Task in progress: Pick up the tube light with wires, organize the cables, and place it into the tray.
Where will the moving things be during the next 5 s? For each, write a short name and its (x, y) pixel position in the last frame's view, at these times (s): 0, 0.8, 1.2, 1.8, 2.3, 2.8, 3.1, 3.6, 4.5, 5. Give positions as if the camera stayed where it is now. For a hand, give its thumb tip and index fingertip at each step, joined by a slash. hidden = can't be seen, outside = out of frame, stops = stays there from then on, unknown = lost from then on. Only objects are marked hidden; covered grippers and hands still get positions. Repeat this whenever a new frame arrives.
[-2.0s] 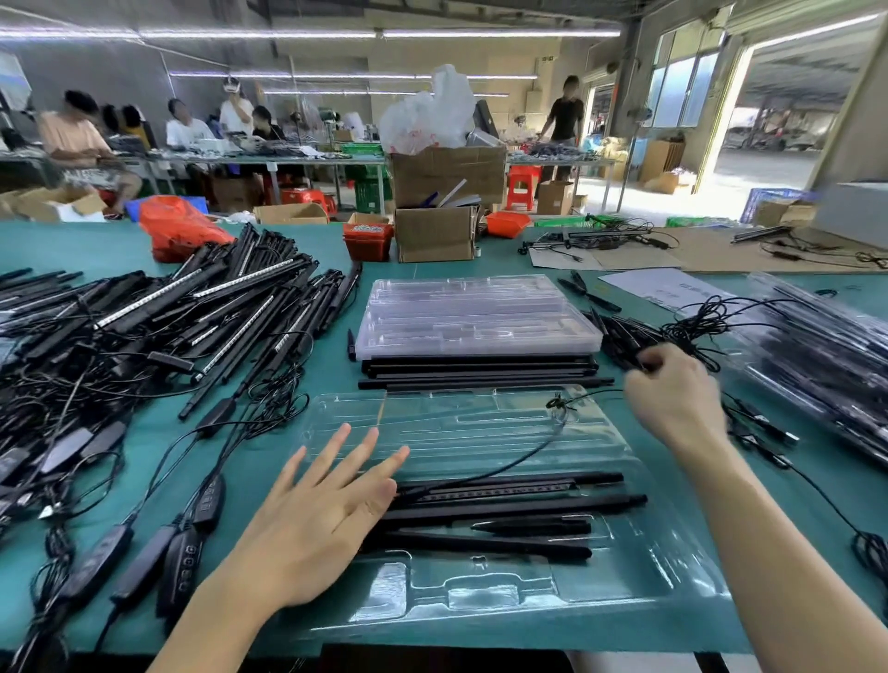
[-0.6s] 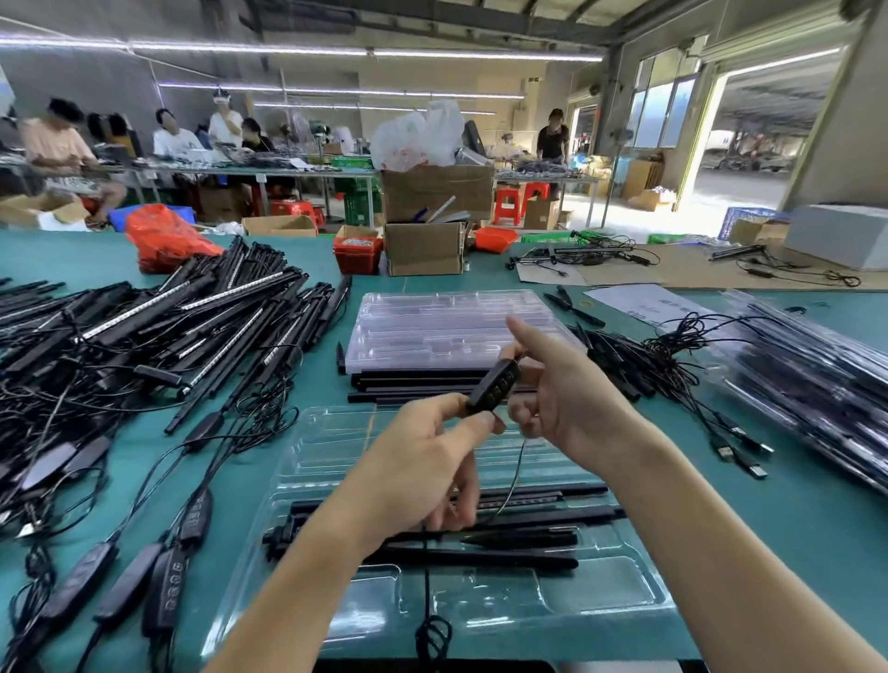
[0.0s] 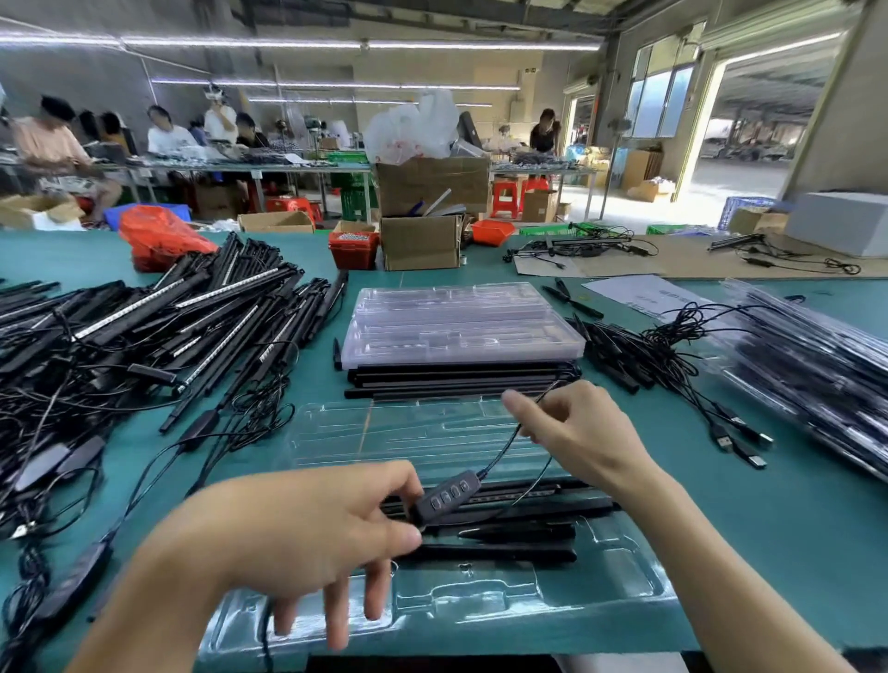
black tube light cable with inline controller: (447, 495) (477, 549) (476, 583) (477, 603) (483, 606) (483, 607) (475, 576) (464, 574) stops
left hand: (429, 520)/(429, 520) (464, 559)/(454, 556) (462, 628)/(451, 565) (445, 578)/(470, 592) (483, 595)/(479, 604) (469, 619)/(463, 581) (466, 591)/(452, 546) (461, 381)/(451, 357) (466, 399)/(467, 389) (473, 390)/(479, 398)
right hand: (504, 393)/(545, 443) (563, 412)/(538, 368) (550, 440)/(515, 392) (557, 406)/(517, 393) (562, 396)/(527, 400) (559, 393)/(526, 398) (539, 395)/(543, 375) (508, 415)/(508, 394) (491, 423)/(485, 421) (504, 421)/(492, 424)

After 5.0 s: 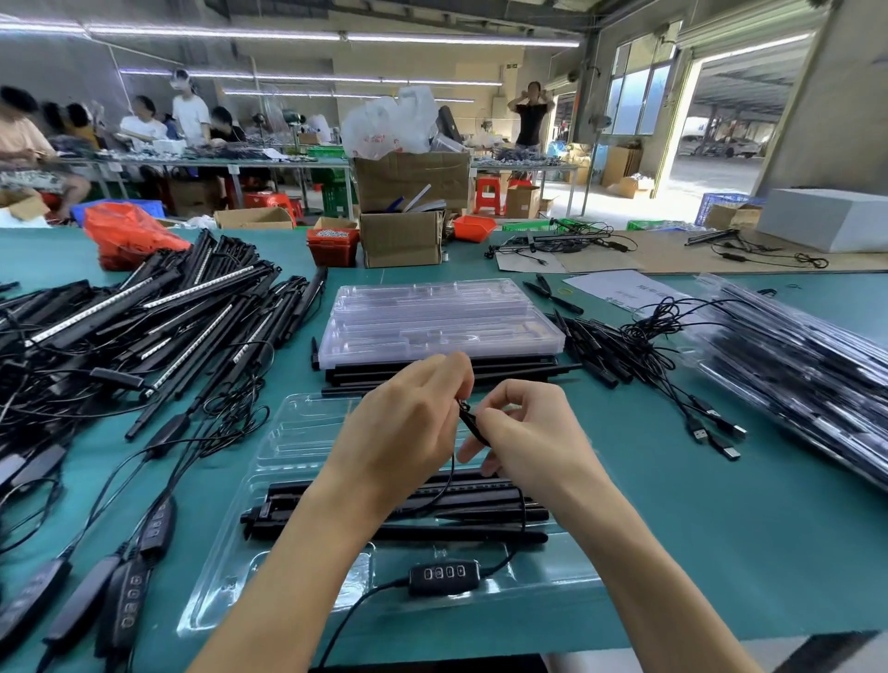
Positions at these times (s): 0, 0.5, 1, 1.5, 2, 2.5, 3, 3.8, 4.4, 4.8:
black tube light cable with inline controller: (444, 577) (444, 577) (445, 577) (445, 576) (444, 577) (443, 578) (444, 578) (445, 576) (534, 567) (551, 564)
left hand: (448, 389)/(455, 398) (446, 386)/(442, 374) (435, 381)/(439, 382) (446, 388)/(455, 379) (403, 490)/(367, 431) (412, 495)/(371, 436) (413, 496)/(369, 435) (413, 495)/(369, 435) (536, 549)/(508, 449) (537, 549)/(508, 447)
right hand: (482, 420)/(469, 423) (487, 430)/(479, 432) (490, 424)/(487, 423) (519, 402)/(523, 400) (579, 398)/(564, 412) (560, 399)/(563, 444) (518, 513)/(541, 512) (537, 496)/(529, 429) (532, 493)/(533, 458) (527, 522)/(597, 528)

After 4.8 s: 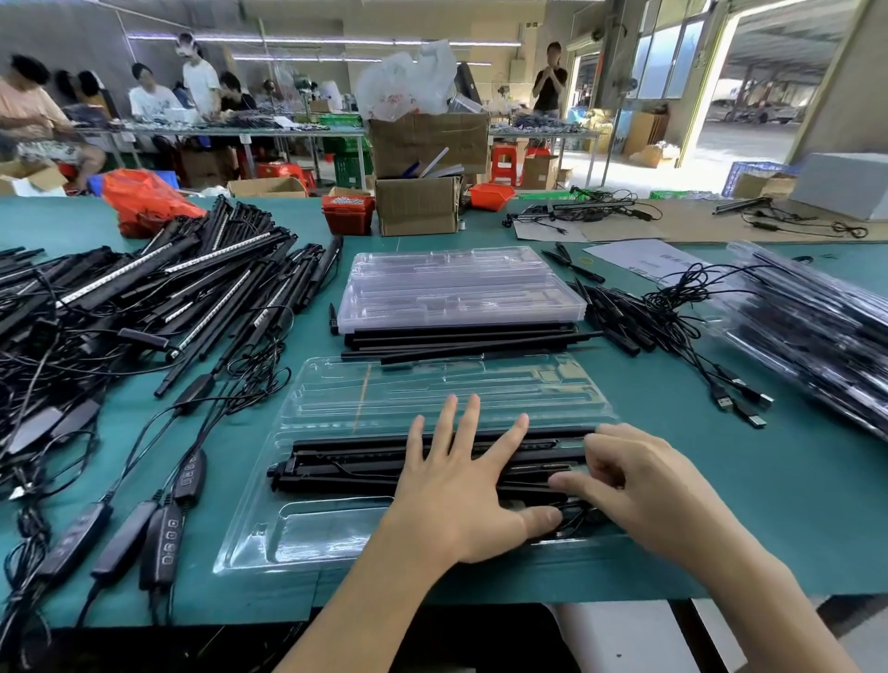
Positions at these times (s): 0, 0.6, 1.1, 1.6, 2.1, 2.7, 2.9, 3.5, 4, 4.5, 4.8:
black tube light cable with inline controller: (572, 520) (554, 525) (465, 531) (465, 531) (473, 547) (472, 552) (471, 550) (470, 541) (471, 542) (467, 486) (468, 485)
clear plastic tray with hinged lid: (441, 452) (441, 452) (441, 452) (441, 452) (441, 452) (455, 464) (453, 462) (455, 448) (448, 481) (466, 447) (465, 446)
left hand: (557, 507)/(529, 409) (554, 502)/(504, 402) (425, 430)/(391, 380) (358, 394)/(321, 380) (369, 388)/(364, 378) (381, 362)/(345, 351) (364, 343)/(323, 339) (258, 229)/(296, 247) (365, 440)/(391, 427) (467, 429)/(418, 374) (455, 402)/(413, 373)
right hand: (549, 480)/(620, 488) (557, 504)/(612, 495) (551, 507)/(594, 488) (555, 508)/(601, 491) (563, 527)/(604, 508) (563, 530)/(606, 510) (561, 527)/(605, 507) (557, 518)/(599, 500) (560, 520)/(592, 498) (544, 459)/(572, 457) (566, 452)/(578, 473)

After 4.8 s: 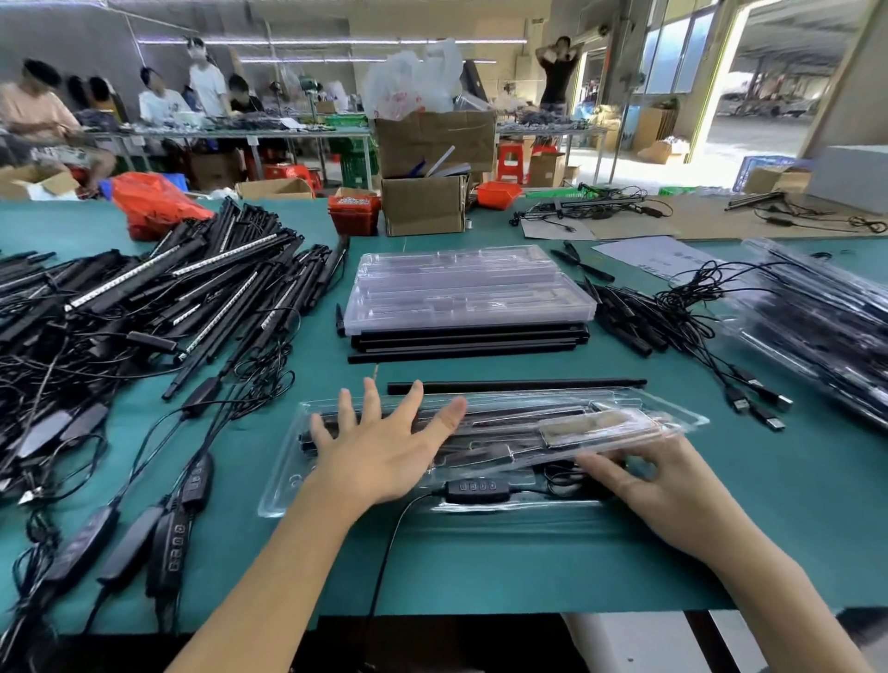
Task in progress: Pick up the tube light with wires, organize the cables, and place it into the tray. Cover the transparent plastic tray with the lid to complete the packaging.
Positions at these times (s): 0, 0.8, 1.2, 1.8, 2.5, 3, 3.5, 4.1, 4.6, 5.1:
clear plastic tray with hinged lid: (475, 452) (468, 452) (467, 454) (463, 452) (463, 444) (460, 447) stops
left hand: (463, 406)/(420, 375) (480, 454)/(453, 385) (481, 458)/(454, 389) (471, 443)/(460, 383) (461, 433)/(453, 375) (462, 433)/(454, 377) (461, 430)/(451, 372) stops
right hand: (579, 457)/(591, 478) (618, 452)/(654, 440) (618, 435)/(649, 468) (641, 440)/(657, 474) (633, 447)/(658, 471) (634, 456)/(636, 472) (634, 453)/(652, 458) (637, 452)/(644, 456) (638, 459)/(652, 466) (638, 458)/(649, 466)

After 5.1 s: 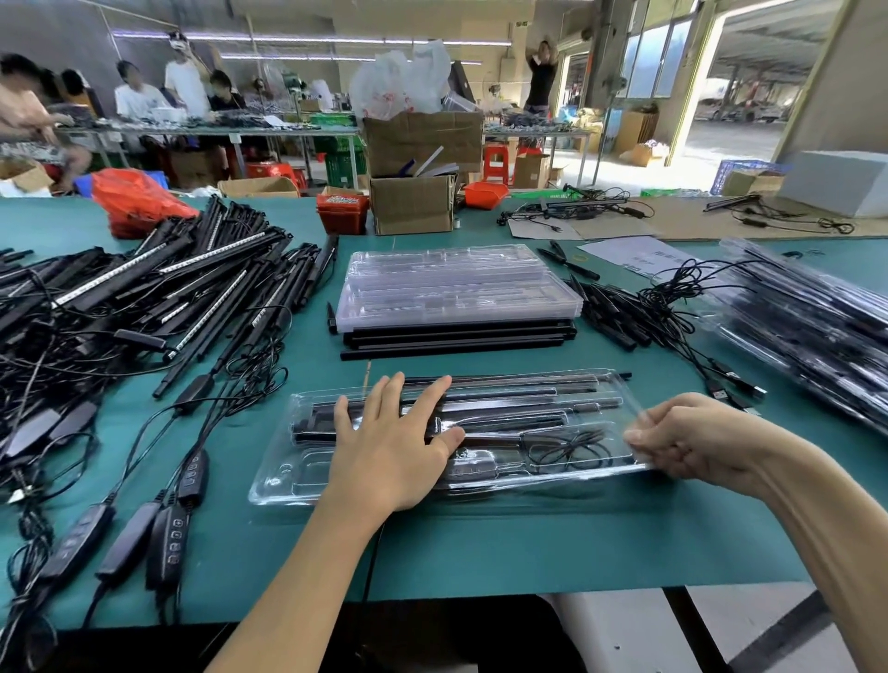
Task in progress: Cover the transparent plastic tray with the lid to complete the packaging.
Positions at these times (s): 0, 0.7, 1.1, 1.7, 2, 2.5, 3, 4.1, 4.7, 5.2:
left hand: (455, 419)/(443, 369) (458, 422)/(448, 369) (461, 415)/(446, 367) (460, 420)/(446, 370) (461, 422)/(447, 371) (462, 419)/(447, 370) (458, 434)/(445, 380) (461, 450)/(449, 387) (464, 455)/(449, 387) (462, 458)/(447, 388)
right hand: (628, 447)/(638, 454) (633, 451)/(649, 450) (629, 434)/(640, 438) (632, 436)/(642, 441) (628, 437)/(636, 451) (640, 447)/(648, 459) (629, 435)/(646, 413) (510, 427)/(550, 436) (481, 434)/(528, 427) (457, 452)/(480, 411)

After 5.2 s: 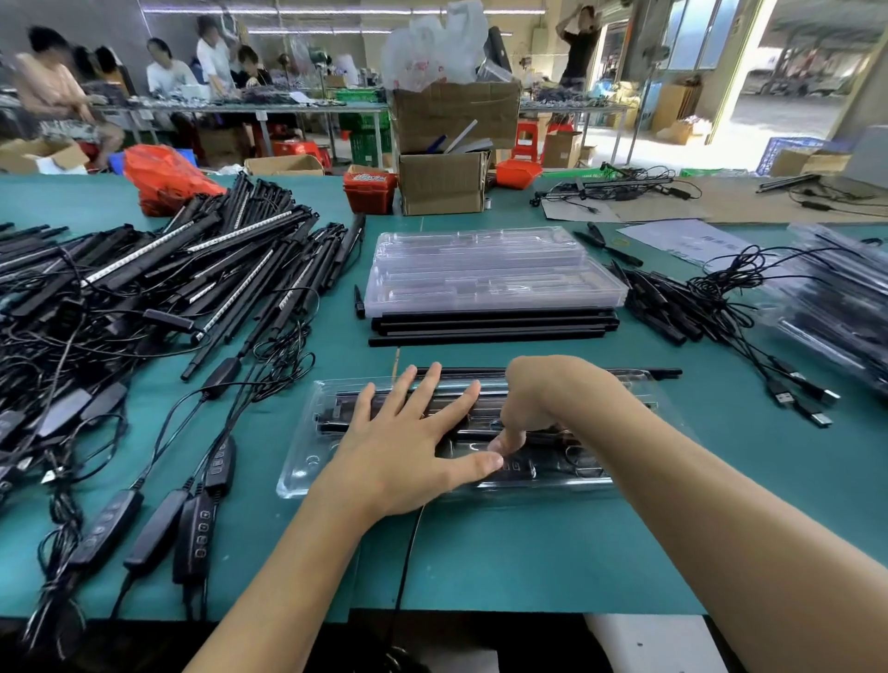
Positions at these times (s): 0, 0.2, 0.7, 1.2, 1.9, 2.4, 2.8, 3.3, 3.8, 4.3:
black tube light cable with inline controller: (508, 470) (508, 470) (508, 470) (508, 470) (503, 464) (575, 430) (544, 423) (525, 411) (525, 411) (555, 396)
clear plastic tray with hinged lid: (486, 434) (485, 435) (490, 435) (485, 433) (487, 431) (554, 404) (549, 395) (532, 383) (533, 384) (536, 377)
left hand: (497, 457)/(480, 380) (497, 458)/(480, 378) (501, 463)/(480, 378) (492, 507)/(491, 409) (410, 478)/(384, 514) (317, 469)/(378, 401) (322, 411)/(326, 429) (297, 380)/(308, 399) (355, 397)/(335, 397) (325, 357)/(314, 340)
right hand: (488, 448)/(514, 406) (496, 444)/(511, 403) (489, 452)/(505, 403) (470, 455)/(505, 424) (538, 505)/(535, 425) (606, 460)/(591, 388) (577, 434)/(568, 387) (568, 422)/(546, 400) (573, 426)/(557, 421) (593, 415)/(586, 408)

